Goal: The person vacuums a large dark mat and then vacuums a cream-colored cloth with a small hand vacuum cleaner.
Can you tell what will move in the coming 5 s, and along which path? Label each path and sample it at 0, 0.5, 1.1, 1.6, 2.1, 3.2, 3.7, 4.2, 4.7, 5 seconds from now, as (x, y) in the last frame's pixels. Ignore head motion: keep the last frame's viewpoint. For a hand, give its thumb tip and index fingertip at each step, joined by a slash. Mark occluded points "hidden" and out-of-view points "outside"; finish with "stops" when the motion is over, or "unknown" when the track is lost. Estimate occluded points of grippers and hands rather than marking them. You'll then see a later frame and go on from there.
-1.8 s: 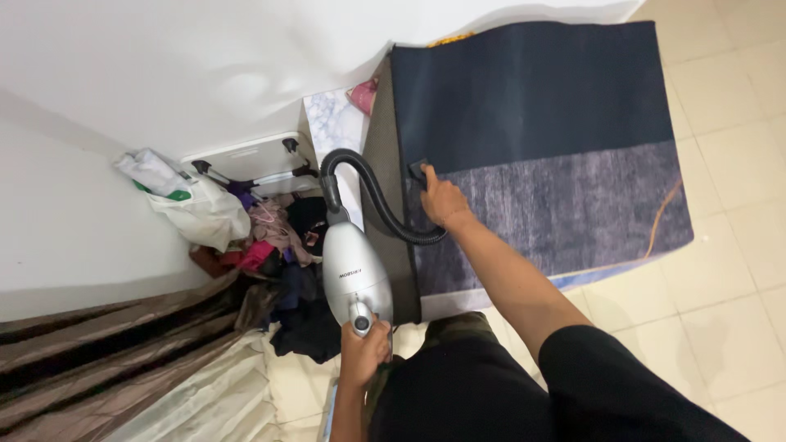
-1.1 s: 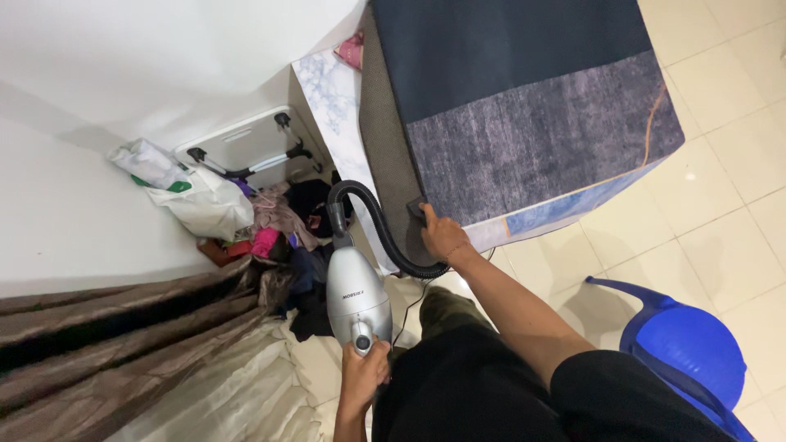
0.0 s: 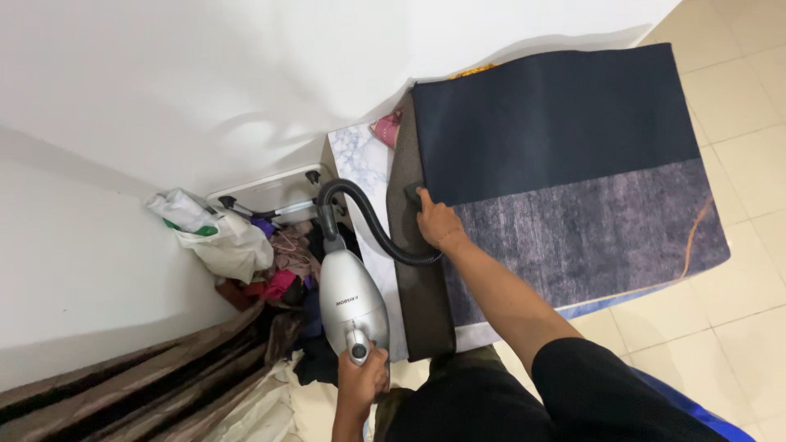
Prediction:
silver handheld vacuum cleaner with black hose: (350, 296) (327, 363) (346, 381) (376, 293) (387, 265) (396, 351) (435, 270) (440, 247) (451, 317) (469, 332)
left hand: (383, 351)/(376, 364) (350, 428)/outside outside (401, 353)/(401, 363) (421, 318)/(422, 329) (415, 424)/(408, 437) (470, 333)/(465, 340) (483, 302)/(474, 313) (492, 384)/(488, 395) (510, 408)/(504, 420)
right hand: (420, 213)/(422, 189) (406, 294)/(408, 267) (432, 326)/(439, 300) (452, 229)/(455, 202) (459, 183)/(460, 158) (482, 300)/(507, 286) (502, 214)/(520, 208) (504, 180)/(518, 177) (521, 253)/(533, 245) (533, 286)/(545, 280)

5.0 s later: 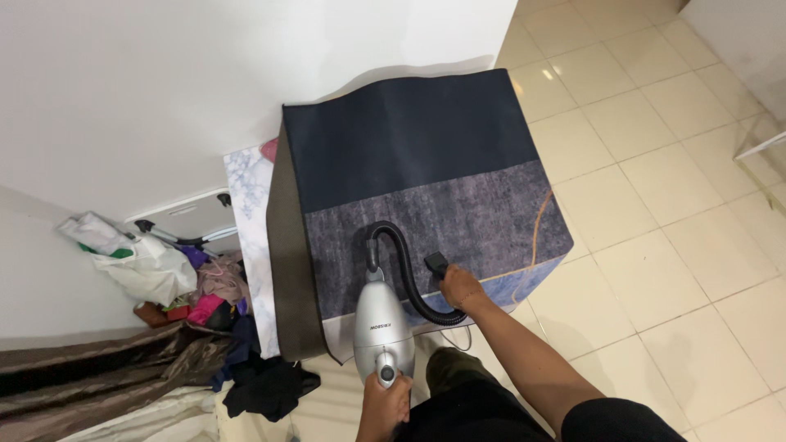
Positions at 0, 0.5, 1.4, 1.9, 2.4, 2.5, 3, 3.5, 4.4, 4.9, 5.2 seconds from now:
silver handheld vacuum cleaner with black hose: (381, 323) (397, 275) (426, 259) (436, 310) (448, 290) (450, 272) (466, 223) (472, 271) (421, 395) (348, 383) (314, 366)
left hand: (409, 379)/(404, 390) (430, 319)/(423, 326) (472, 294)/(469, 307) (477, 356)/(473, 374) (492, 324)/(490, 337) (497, 304)/(497, 316) (513, 247)/(515, 254) (516, 299)/(516, 309) (473, 417)/(481, 436) (398, 405)/(406, 419) (364, 384)/(368, 401)
right hand: (442, 281)/(453, 275) (449, 232)/(461, 226) (468, 213)/(476, 205) (494, 260)/(491, 263) (494, 241)/(491, 252) (493, 226)/(489, 238) (497, 174)/(493, 190) (504, 207)/(510, 219) (425, 292)/(437, 297) (364, 281)/(376, 292) (338, 255)/(349, 270)

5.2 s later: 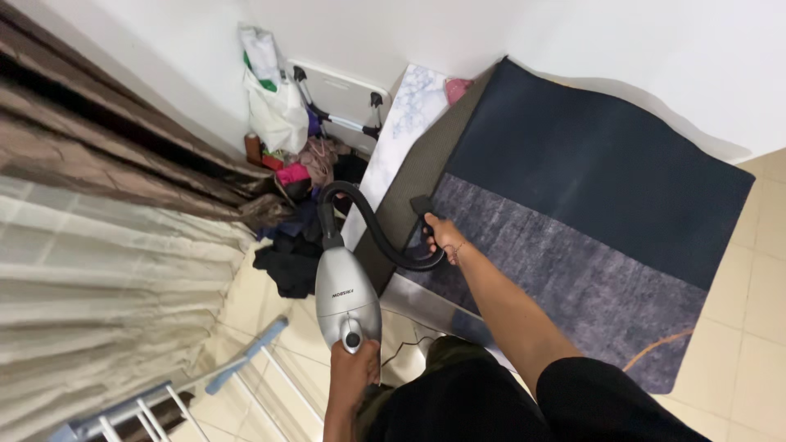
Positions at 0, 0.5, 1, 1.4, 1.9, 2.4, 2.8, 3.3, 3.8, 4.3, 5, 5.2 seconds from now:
silver handheld vacuum cleaner with black hose: (344, 290) (305, 264) (271, 287) (293, 252) (322, 195) (307, 206) (290, 243) (271, 276) (309, 253) (371, 219) (373, 229) (363, 250)
left hand: (374, 342)/(368, 359) (303, 320)/(295, 331) (256, 343)/(245, 353) (283, 300)/(270, 310) (323, 241)/(312, 248) (300, 258)/(288, 264) (263, 293)/(256, 301) (233, 331)/(221, 336) (281, 308)/(273, 312) (364, 271)/(359, 276) (368, 281)/(363, 289) (353, 307)/(341, 314)
right hand: (427, 213)/(425, 232) (409, 232)/(400, 247) (380, 273)/(372, 286) (407, 233)/(399, 247) (441, 167)/(430, 181) (429, 188)/(421, 201) (408, 254)/(397, 261) (377, 301)/(367, 307) (415, 263)/(405, 273) (465, 212)/(452, 225) (469, 218)/(457, 232) (463, 244)/(452, 256)

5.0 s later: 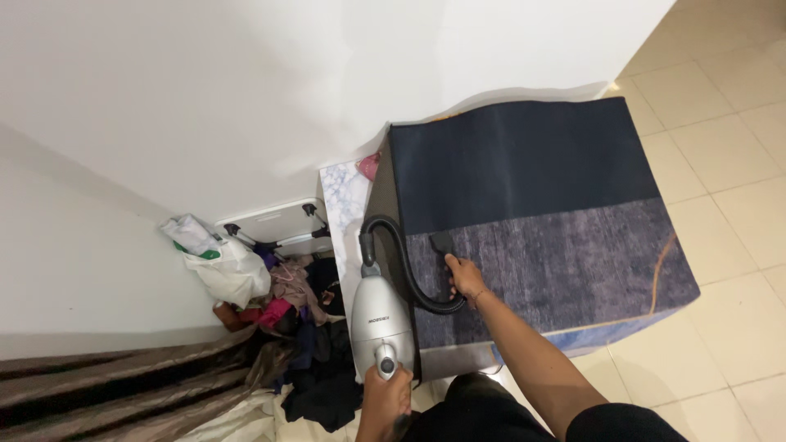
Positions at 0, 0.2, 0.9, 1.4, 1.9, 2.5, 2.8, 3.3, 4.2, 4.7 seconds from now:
silver handheld vacuum cleaner with black hose: (379, 318) (382, 342) (388, 391) (414, 323) (427, 282) (439, 344) (450, 379) (456, 346) (470, 290) (499, 355)
left hand: (407, 369)/(407, 379) (410, 402)/(404, 416) outside (447, 375)/(447, 386) (467, 329)/(462, 339) (480, 403)/(476, 420) outside (495, 402)/(489, 417) (516, 335)/(517, 350) (550, 418)/(545, 436)
right hand: (448, 255)/(445, 271) (458, 278)/(455, 293) (473, 326)/(468, 341) (479, 260)/(475, 274) (482, 217)/(477, 233) (506, 277)/(500, 293) (525, 316)/(519, 332) (521, 284)/(516, 302) (520, 228)/(517, 245) (560, 296)/(555, 314)

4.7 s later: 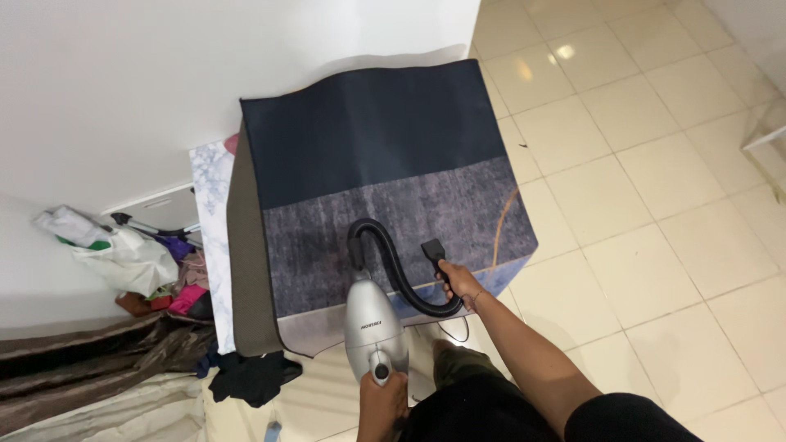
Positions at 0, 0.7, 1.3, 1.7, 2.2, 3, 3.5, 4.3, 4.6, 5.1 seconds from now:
silver handheld vacuum cleaner with black hose: (372, 322) (374, 282) (373, 228) (393, 277) (404, 319) (416, 233) (413, 179) (407, 267) (396, 323) (386, 328)
left hand: (404, 374)/(396, 391) (406, 326)/(403, 341) (408, 262)/(407, 272) (425, 319)/(420, 332) (431, 372)/(427, 385) (450, 269)/(449, 279) (454, 197)/(454, 205) (440, 308)/(436, 319) (428, 370)/(422, 379) (418, 376)/(413, 383)
right hand: (442, 260)/(439, 278) (436, 220)/(434, 237) (430, 162)/(429, 181) (455, 220)/(454, 237) (478, 271)/(475, 291) (474, 180)/(473, 197) (462, 127)/(459, 145) (469, 208)/(467, 227) (461, 264)/(460, 281) (452, 260)/(449, 278)

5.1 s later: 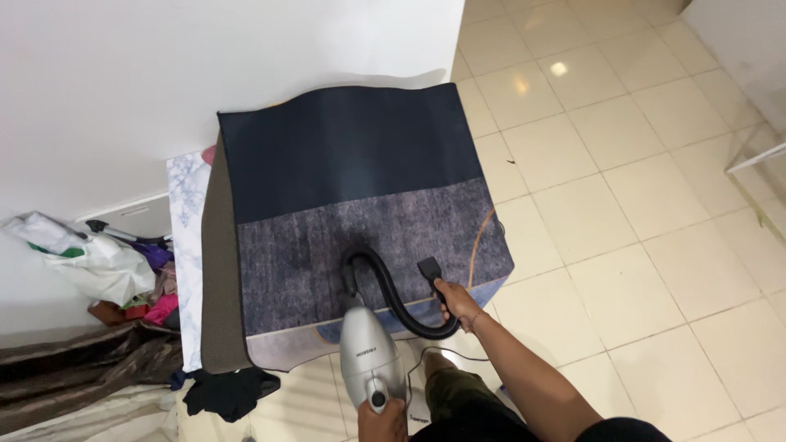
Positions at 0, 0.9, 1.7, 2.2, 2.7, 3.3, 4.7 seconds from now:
silver handheld vacuum cleaner with black hose: (367, 349) (321, 225) (302, 334) (296, 362) (279, 282) (257, 252) (223, 325)
left hand: (399, 401)/(394, 408) (355, 262)/(351, 273) (324, 386)/(320, 392) (317, 415)/(313, 429) (302, 329)/(297, 341) (281, 294)/(277, 304) (234, 377)/(229, 388)
right hand: (437, 278)/(434, 296) (390, 149)/(388, 169) (385, 270)/(383, 289) (384, 300)/(381, 317) (361, 222)/(358, 240) (344, 180)/(342, 198) (320, 259)/(317, 275)

